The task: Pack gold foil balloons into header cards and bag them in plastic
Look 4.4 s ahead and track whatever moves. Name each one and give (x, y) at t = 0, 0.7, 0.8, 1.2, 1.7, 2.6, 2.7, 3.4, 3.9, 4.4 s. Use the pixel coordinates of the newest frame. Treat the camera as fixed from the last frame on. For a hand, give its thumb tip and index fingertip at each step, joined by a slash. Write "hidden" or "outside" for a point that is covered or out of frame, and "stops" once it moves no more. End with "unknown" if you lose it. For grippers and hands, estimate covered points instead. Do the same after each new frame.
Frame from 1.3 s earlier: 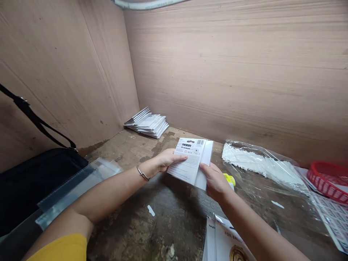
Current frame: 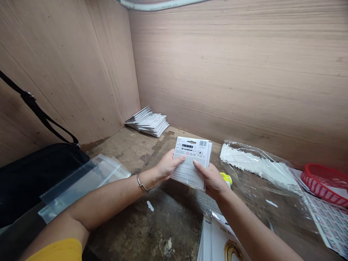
bunch of white balloon packets: (191, 161) (182, 157) (173, 150) (183, 155) (185, 163) (178, 174) stops
left hand: (189, 157)/(189, 153) (180, 151)/(177, 149) (175, 147)/(171, 146) (184, 153)/(184, 149) (179, 150)/(180, 149) (151, 125)/(155, 122) unknown
right hand: (195, 159)/(187, 157) (201, 159)/(196, 160) (204, 157)/(200, 156) (179, 168)/(185, 150) (184, 165)/(182, 161) (179, 173)/(176, 171) (179, 173)/(176, 171) (179, 174)/(176, 171) stops

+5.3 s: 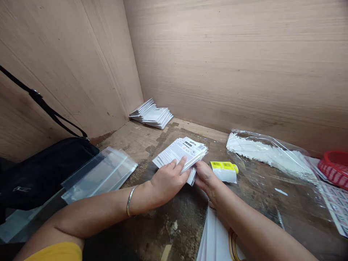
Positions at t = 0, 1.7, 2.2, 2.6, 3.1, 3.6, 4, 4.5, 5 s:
bunch of white balloon packets: (182, 158) (209, 172) (245, 206) (290, 249) (285, 246) (309, 250) outside (252, 260) (250, 257)
gold letter C balloon packet: hidden hidden hidden (153, 113) (156, 112) (170, 99) (219, 211) (232, 240) (232, 247)
left hand: (184, 173)/(189, 168) (152, 126)/(158, 118) (155, 122)/(156, 119) (157, 124)/(159, 117) (154, 116)/(157, 113) (160, 112)/(157, 95) (203, 221)/(193, 212) (219, 247)/(212, 206) (224, 252)/(208, 201)
right hand: (185, 156)/(179, 152) (203, 178)/(203, 165) unknown

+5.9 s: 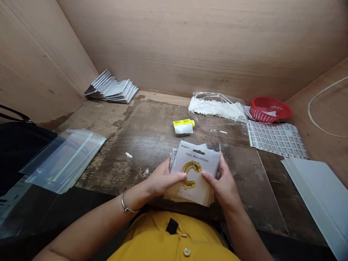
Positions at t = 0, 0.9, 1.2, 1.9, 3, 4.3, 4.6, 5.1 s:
bunch of white balloon packets: (194, 173) (192, 162) (192, 149) (184, 171) (195, 186) hidden (209, 194) (181, 197)
clear plastic bag: hidden hidden hidden hidden hidden (188, 155) (152, 154) (149, 150)
left hand: (189, 175)/(187, 161) (186, 171)/(185, 159) (187, 165)/(176, 141) (177, 178)/(180, 165) (196, 186)/(196, 176) (184, 180)/(182, 181) (155, 172)/(156, 167) (157, 166)/(156, 169)
right hand: (203, 171)/(217, 150) (185, 170)/(186, 164) (190, 163)/(191, 159) (189, 170)/(190, 155) (205, 185)/(201, 174) unknown

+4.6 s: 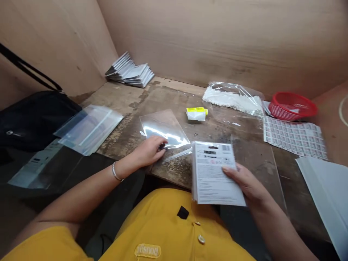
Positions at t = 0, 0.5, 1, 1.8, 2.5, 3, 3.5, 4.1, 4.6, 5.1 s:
bunch of white balloon packets: (216, 174) (190, 172) (190, 173) (191, 173) (192, 173) (192, 173) (191, 172) (186, 168) (183, 159) (184, 162)
clear plastic bag: (165, 134) (163, 131) (162, 130) (167, 126) (166, 126) (167, 126) (169, 125) (167, 123) (162, 118) (164, 121)
left hand: (166, 150)/(167, 146) (168, 146)/(167, 148) (168, 144)/(169, 146) (168, 141)/(170, 140) (168, 141)/(167, 139) (167, 139)/(166, 140) (167, 138)/(166, 141) (169, 140)/(168, 141) (167, 135)/(174, 134) (170, 137)/(175, 137)
right hand: (223, 167)/(216, 162) (193, 164)/(187, 161) (193, 165)/(187, 161) (194, 165)/(188, 162) (194, 164)/(187, 162) (194, 164)/(188, 161) (193, 165)/(188, 162) (191, 159)/(184, 153) (186, 154)/(183, 144) (185, 154)/(191, 132)

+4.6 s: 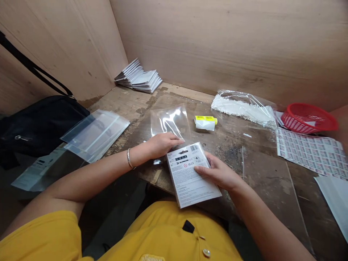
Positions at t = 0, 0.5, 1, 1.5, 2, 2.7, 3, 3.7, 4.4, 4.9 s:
bunch of white balloon packets: (193, 174) (192, 175) (186, 178) (191, 173) (189, 174) (191, 181) (193, 182) (198, 180) (197, 177) (196, 181)
clear plastic bag: (170, 126) (172, 130) (170, 127) (173, 119) (175, 114) (183, 121) (188, 120) (193, 111) (198, 114) (193, 118)
left hand: (174, 144)/(182, 143) (178, 147)/(182, 147) (185, 144)/(184, 145) (183, 145)/(182, 148) (183, 143)/(174, 112) (183, 133)/(175, 137) (183, 134)/(179, 138) (172, 146)/(174, 140) (165, 144)/(159, 129) (171, 146)/(175, 134)
right hand: (197, 169)/(192, 156) (194, 167)/(200, 143) (189, 169)/(188, 145) (192, 165)/(194, 138) (193, 167)/(202, 140) (200, 174)/(207, 144) (203, 172)/(208, 144) (206, 170)/(210, 145) (204, 167)/(208, 145) (204, 170)/(205, 147)

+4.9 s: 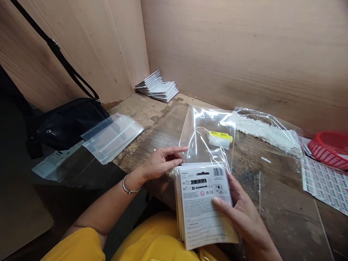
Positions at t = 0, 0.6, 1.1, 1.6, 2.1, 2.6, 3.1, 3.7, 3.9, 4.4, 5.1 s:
bunch of white balloon packets: (206, 204) (204, 205) (204, 201) (196, 199) (195, 198) (196, 200) (194, 200) (194, 198) (194, 199) (190, 194) (192, 195)
clear plastic bag: (209, 136) (208, 136) (213, 130) (199, 129) (197, 130) (192, 135) (188, 143) (186, 145) (183, 144) (197, 129) (186, 132)
left hand: (183, 161)/(188, 148) (188, 167)/(191, 142) (183, 148)/(180, 147) (173, 156)/(167, 156) (168, 162)/(165, 154) (168, 167)/(170, 166) (168, 165)/(170, 164) (172, 162)/(174, 161) (172, 163)/(173, 164) (164, 171)/(167, 170) (166, 186)/(165, 167)
right hand: (216, 195)/(218, 167) (214, 195)/(216, 168) (214, 193)/(218, 166) (204, 192)/(211, 166) (203, 191)/(210, 166) (203, 190)/(204, 169) (200, 188)/(198, 173) (200, 186)/(197, 173) (198, 185)/(193, 175) (197, 189)/(201, 170) (199, 194)/(206, 176)

